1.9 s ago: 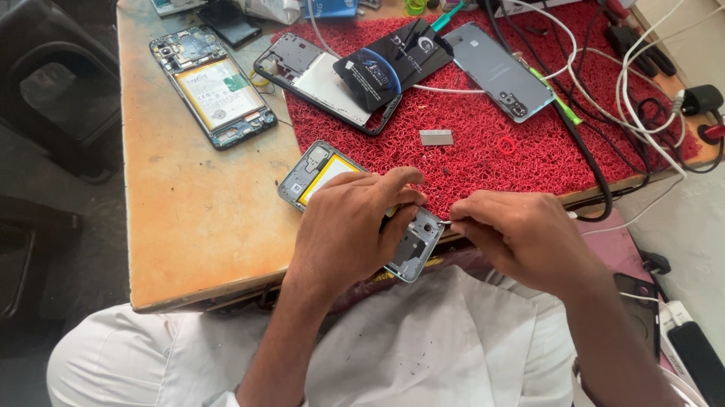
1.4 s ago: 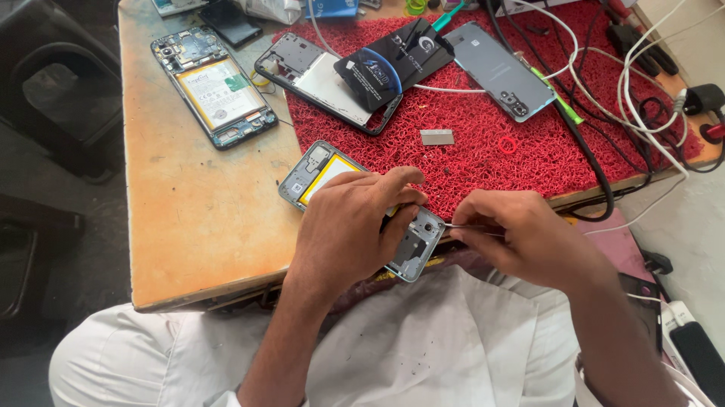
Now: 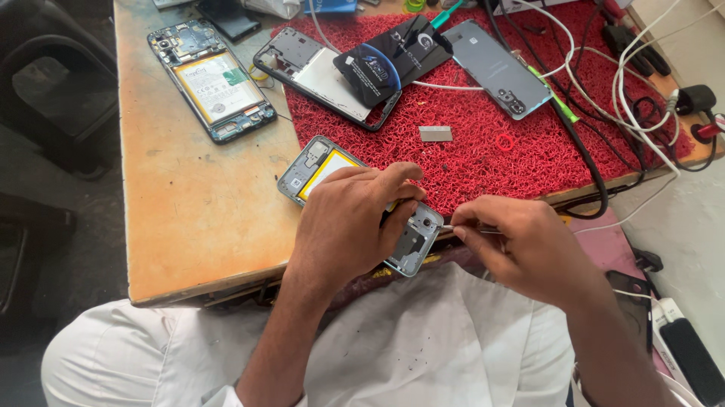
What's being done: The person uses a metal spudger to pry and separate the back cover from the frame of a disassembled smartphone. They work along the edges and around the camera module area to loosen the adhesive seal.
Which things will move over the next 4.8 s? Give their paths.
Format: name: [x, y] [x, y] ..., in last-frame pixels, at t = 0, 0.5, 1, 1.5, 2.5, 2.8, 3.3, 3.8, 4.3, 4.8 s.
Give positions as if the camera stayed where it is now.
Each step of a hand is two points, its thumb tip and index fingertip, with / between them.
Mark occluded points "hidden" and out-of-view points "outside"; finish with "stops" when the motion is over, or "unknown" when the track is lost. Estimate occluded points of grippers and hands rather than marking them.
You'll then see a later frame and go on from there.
thin metal spudger: [464, 230] [452, 229] [469, 231] [459, 238] [446, 228] [444, 228] [445, 226] [463, 231] [447, 228] [446, 228]
right hand: [461, 233]/[460, 222] [456, 246]/[454, 226] [458, 240]/[465, 226] [450, 241]/[454, 231] [457, 256]/[455, 224] [457, 258]/[454, 224] [448, 247]/[455, 226] [454, 241]/[460, 226] stops

